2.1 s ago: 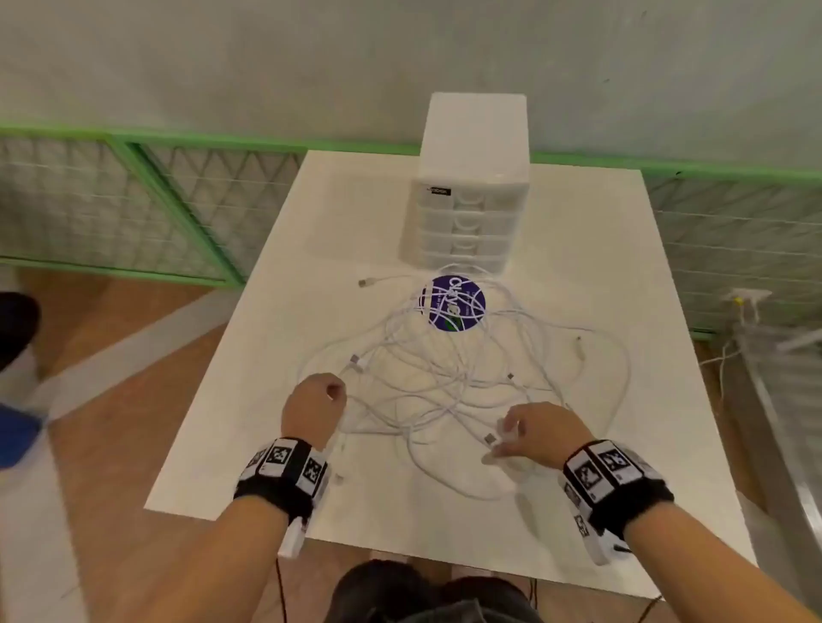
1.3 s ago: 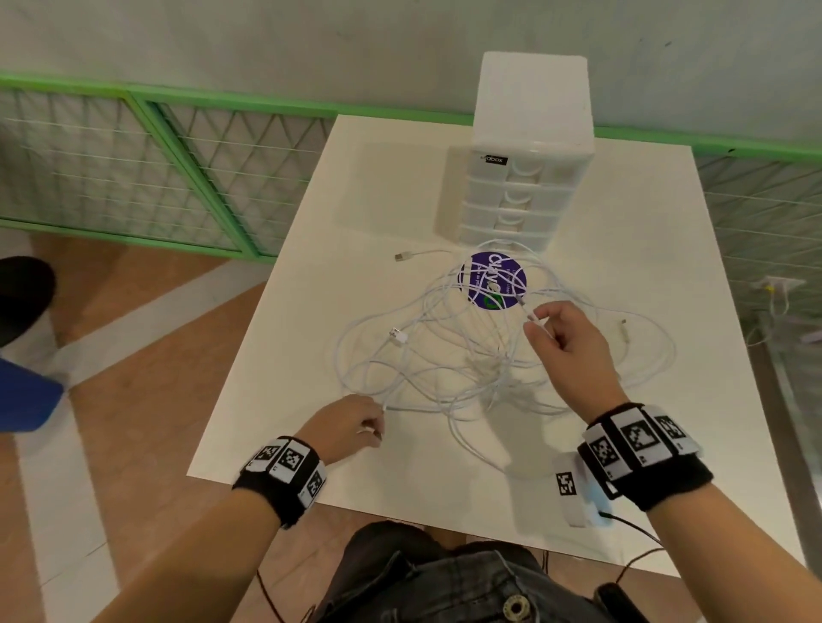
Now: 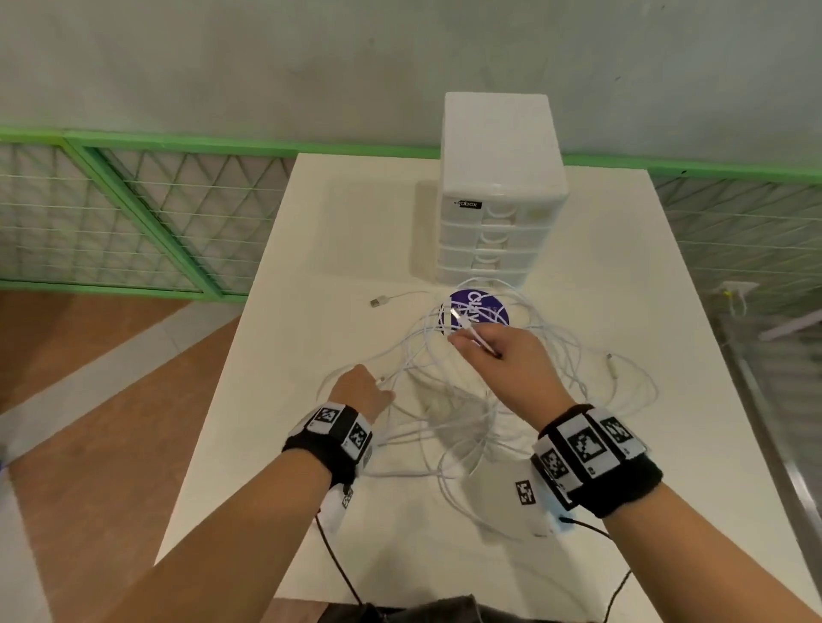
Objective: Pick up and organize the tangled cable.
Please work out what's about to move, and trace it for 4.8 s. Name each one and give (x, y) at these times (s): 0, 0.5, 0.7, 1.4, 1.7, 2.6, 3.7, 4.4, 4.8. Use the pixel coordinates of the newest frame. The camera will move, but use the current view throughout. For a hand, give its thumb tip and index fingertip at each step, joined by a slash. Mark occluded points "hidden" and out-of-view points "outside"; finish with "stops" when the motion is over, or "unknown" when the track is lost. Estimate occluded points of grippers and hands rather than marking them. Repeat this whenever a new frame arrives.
bunch of white USB cables: (465, 392) (448, 395) (442, 390) (464, 356) (457, 381) (479, 407) (512, 412) (504, 425) (500, 422)
left hand: (392, 390)/(370, 382) (371, 352)/(365, 352) (364, 319)/(361, 320) (431, 248)/(452, 251) (439, 258)/(458, 232) (476, 269)/(502, 267) (532, 267)/(550, 253) (526, 275)/(531, 263) (478, 281)/(465, 242)
right hand: (456, 335)/(449, 345) (399, 290)/(398, 283) (404, 305)/(406, 299) (469, 263)/(452, 269) (473, 277)/(449, 263) (467, 327)/(447, 333) (520, 312)/(514, 335) (519, 316)/(511, 342) (515, 337)/(508, 359)

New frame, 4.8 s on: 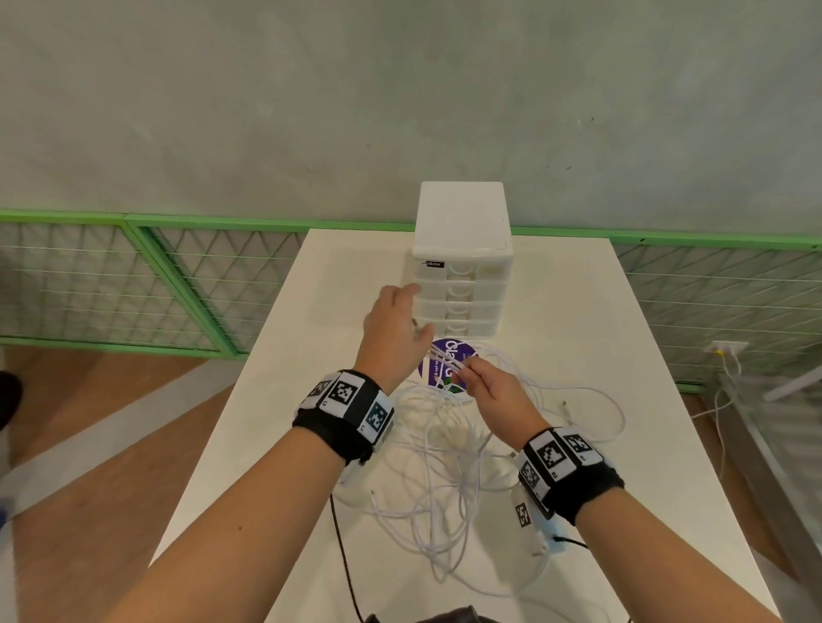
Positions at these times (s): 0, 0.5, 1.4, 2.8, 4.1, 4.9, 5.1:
bunch of white USB cables: (450, 443) (454, 440) (463, 408) (488, 407) (474, 386) (463, 397) (463, 398)
left hand: (430, 323)/(421, 292) (456, 329)/(451, 367) (446, 243)/(464, 270) (457, 307)/(410, 321) (461, 219)/(451, 259) (461, 262)/(452, 297) (444, 270)/(432, 310)
right hand: (462, 369)/(455, 386) (456, 339)/(452, 329) (455, 378)/(452, 383) (495, 355)/(480, 322) (489, 352)/(492, 332) (486, 323)/(460, 336) (504, 313)/(491, 331)

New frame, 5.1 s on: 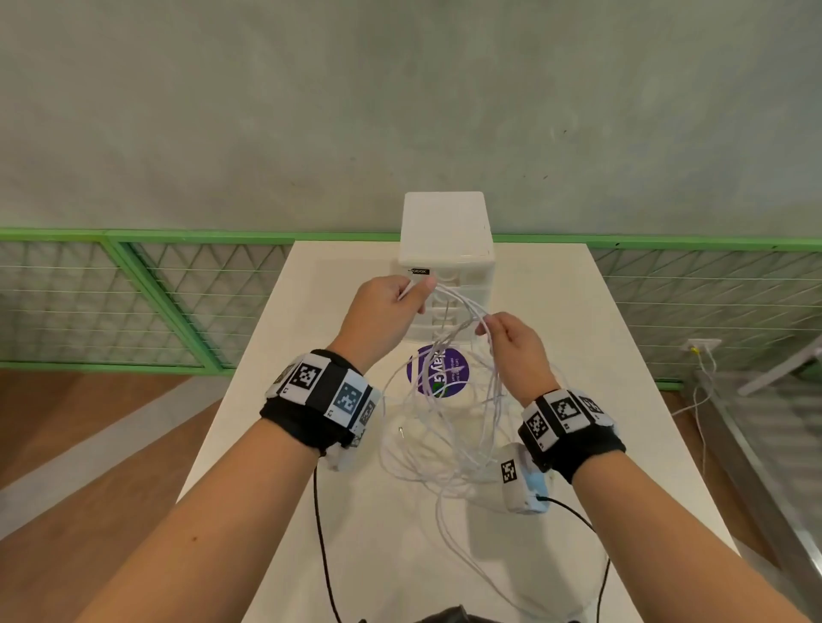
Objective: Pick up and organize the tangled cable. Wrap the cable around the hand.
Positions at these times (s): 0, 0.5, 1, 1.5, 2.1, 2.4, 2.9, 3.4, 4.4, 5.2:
bunch of white USB cables: (452, 398) (453, 407) (475, 403) (476, 404) (496, 385) (480, 391) (462, 405) (473, 403) (451, 383) (449, 376)
left hand: (430, 275)/(419, 314) (458, 281)/(439, 320) (417, 228)/(405, 273) (457, 247)/(438, 287) (457, 306)/(441, 365) (446, 224)/(466, 282) (391, 186)/(420, 199) (479, 309)/(444, 335) (429, 268)/(390, 285) (419, 251)/(401, 270)
right hand: (488, 316)/(477, 334) (455, 338)/(441, 342) (493, 368)/(482, 343) (461, 365)/(507, 290) (494, 275)/(478, 276) (465, 316)/(459, 341) (442, 368)/(440, 376) (469, 328)/(460, 324) (478, 348)/(464, 332) (505, 338)/(488, 293)

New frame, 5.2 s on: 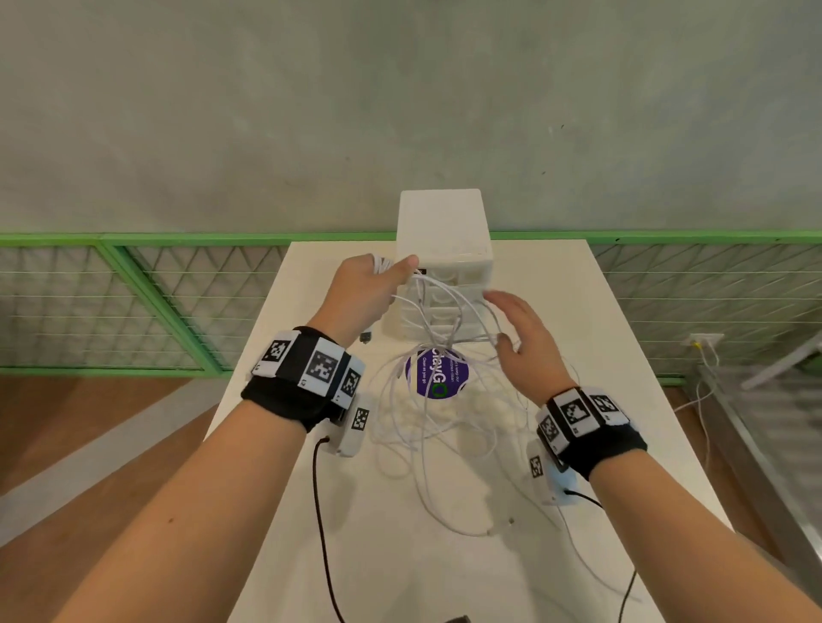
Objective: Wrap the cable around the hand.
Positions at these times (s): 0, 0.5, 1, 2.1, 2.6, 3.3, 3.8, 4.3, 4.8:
bunch of white USB cables: (447, 379) (460, 375) (448, 389) (443, 383) (437, 382) (440, 391) (437, 394) (440, 387) (429, 374)
left hand: (414, 252)/(396, 271) (376, 253)/(356, 285) (424, 268)/(389, 296) (371, 297)/(346, 325) (398, 287)/(378, 314) (391, 337)/(362, 354) (337, 340)/(322, 367) (402, 307)/(374, 337) (391, 291)/(389, 314)
right hand: (504, 339)/(485, 294) (524, 351)/(506, 349) (433, 371)/(442, 387) (543, 330)/(542, 310) (435, 319)/(422, 346) (468, 286)/(455, 295) (582, 311)/(567, 319) (419, 339)/(403, 332) (410, 343)/(395, 327)

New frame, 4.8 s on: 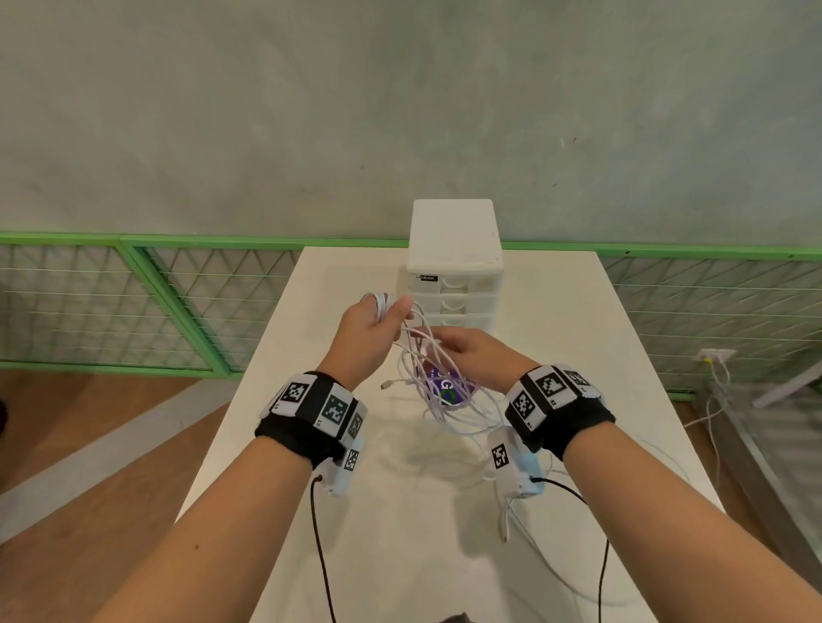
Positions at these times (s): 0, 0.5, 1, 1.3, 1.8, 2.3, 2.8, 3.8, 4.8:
bunch of white USB cables: (439, 379) (450, 355) (455, 357) (459, 372) (455, 346) (478, 361) (475, 338) (476, 345) (437, 355)
left hand: (404, 296)/(401, 319) (344, 273)/(339, 305) (333, 273)/(331, 304) (374, 267)/(362, 295) (397, 275)/(371, 303) (470, 332)/(440, 359) (423, 232)/(423, 274) (460, 240)/(454, 278) (364, 197)/(391, 200)
right hand: (421, 348)/(406, 331) (487, 312)/(485, 326) (531, 342)/(525, 353) (548, 321)/(566, 314) (472, 330)/(449, 322) (482, 328)/(480, 327) (476, 359)/(472, 340) (453, 306)/(492, 234) (424, 371)/(423, 375)

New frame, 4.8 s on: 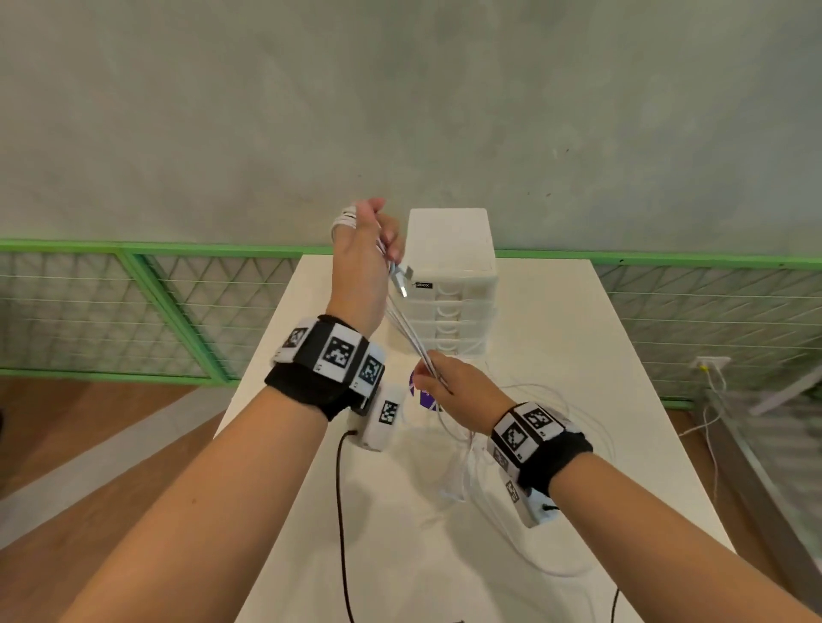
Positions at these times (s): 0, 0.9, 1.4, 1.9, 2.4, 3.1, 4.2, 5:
bunch of white USB cables: (430, 360) (443, 411) (442, 400) (446, 392) (438, 397) (434, 391) (439, 406) (449, 398)
left hand: (358, 206)/(384, 209) (430, 342)/(408, 361) (418, 326)/(388, 358) (424, 319)/(404, 354) (423, 328)/(405, 365) (435, 381)/(399, 380) (428, 363)/(406, 365) (396, 365)/(375, 366)
right hand: (417, 376)/(417, 380) (453, 355)/(450, 354) (463, 335)/(460, 341) (458, 339)/(442, 349) (441, 364)/(441, 369) (432, 365)/(430, 342) (423, 385)/(420, 367) (503, 378)/(508, 358)

